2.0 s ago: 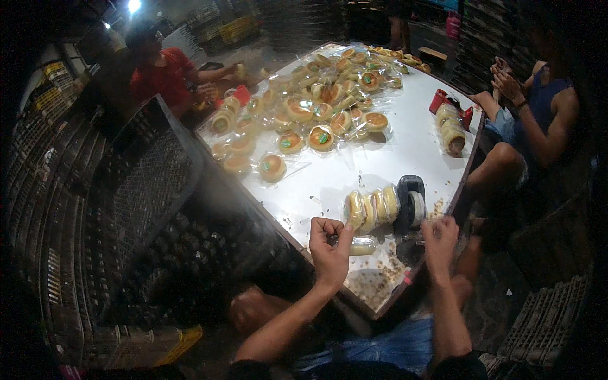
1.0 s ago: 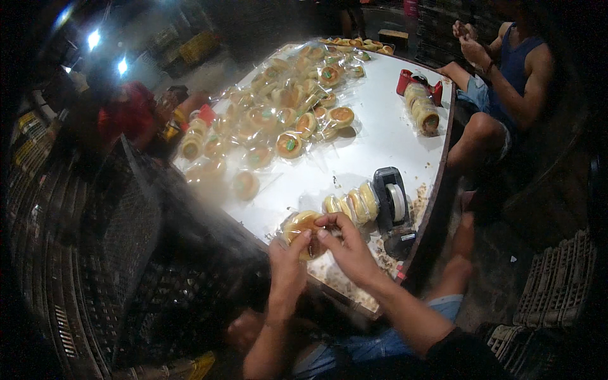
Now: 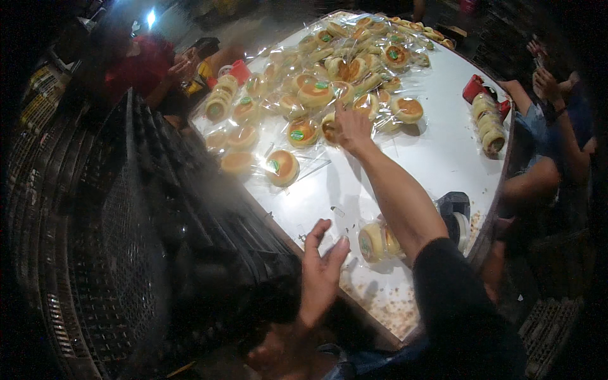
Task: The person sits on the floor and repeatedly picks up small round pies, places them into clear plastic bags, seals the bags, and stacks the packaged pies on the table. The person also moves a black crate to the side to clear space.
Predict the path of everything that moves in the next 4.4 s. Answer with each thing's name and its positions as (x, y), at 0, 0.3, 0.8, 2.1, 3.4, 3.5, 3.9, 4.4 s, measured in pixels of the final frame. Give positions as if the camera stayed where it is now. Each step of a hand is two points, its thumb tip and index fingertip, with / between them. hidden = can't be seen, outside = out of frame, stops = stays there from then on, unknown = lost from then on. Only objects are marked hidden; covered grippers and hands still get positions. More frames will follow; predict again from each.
round pie in clear bag: (333, 128) (356, 267) (437, 344) (401, 325) (407, 303) (407, 298) (399, 289) (386, 283)
left hand: (343, 241)/(324, 222) (305, 234)/(324, 224) (395, 306)/(406, 290) (398, 318)/(394, 308) (395, 278)/(379, 279) (394, 273)/(380, 274) (388, 266)/(375, 267) (375, 276)/(368, 255)
right hand: (330, 132)/(342, 110) (361, 265)/(381, 233) (475, 311)/(472, 309) (393, 324)/(401, 305) (458, 258)/(459, 255) (460, 250)/(457, 255) (419, 300)/(417, 302) (394, 276)/(394, 263)

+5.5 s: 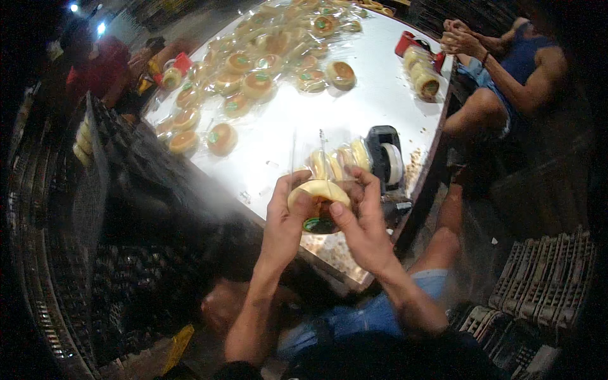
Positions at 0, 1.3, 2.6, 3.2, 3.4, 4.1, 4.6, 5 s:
round pie in clear bag: (319, 204) (305, 235) (326, 230) (334, 230) (338, 238) (282, 202) stops
round pie in clear bag: (221, 139) (221, 139) (221, 139) (221, 139) (221, 139) (221, 139) (222, 135) (323, 205)
left hand: (301, 188)/(300, 176) (325, 236)/(315, 227) (306, 209)/(287, 214) (314, 208)/(299, 212) (322, 219)/(305, 226) (287, 192)/(276, 186) (268, 186)/(218, 174) (289, 186)/(283, 168)
right hand: (340, 194)/(349, 167) (321, 241)/(321, 217) (400, 191)/(406, 193) (374, 227)/(374, 234) (341, 232)/(346, 222) (294, 122)/(298, 115) (246, 135)/(245, 131) (330, 218)/(356, 178)

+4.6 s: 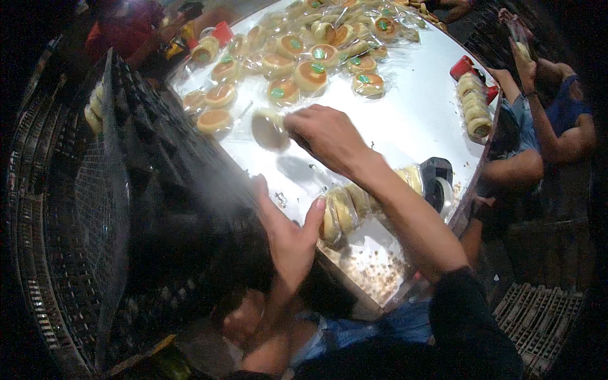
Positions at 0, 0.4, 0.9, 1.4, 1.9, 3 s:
round pie in clear bag: (271, 128) (385, 241) (409, 322) (420, 313) (386, 306) (383, 271)
left hand: (321, 202)/(261, 175) (354, 215)/(342, 186) (377, 272)/(379, 273) (406, 274)/(408, 267) (388, 267)/(361, 215) (378, 246)/(366, 228)
right hand: (299, 134)/(298, 130) (389, 256)/(418, 216) (451, 295)/(455, 286) (428, 302)/(447, 275) (394, 274)/(402, 266) (439, 217)/(439, 224)

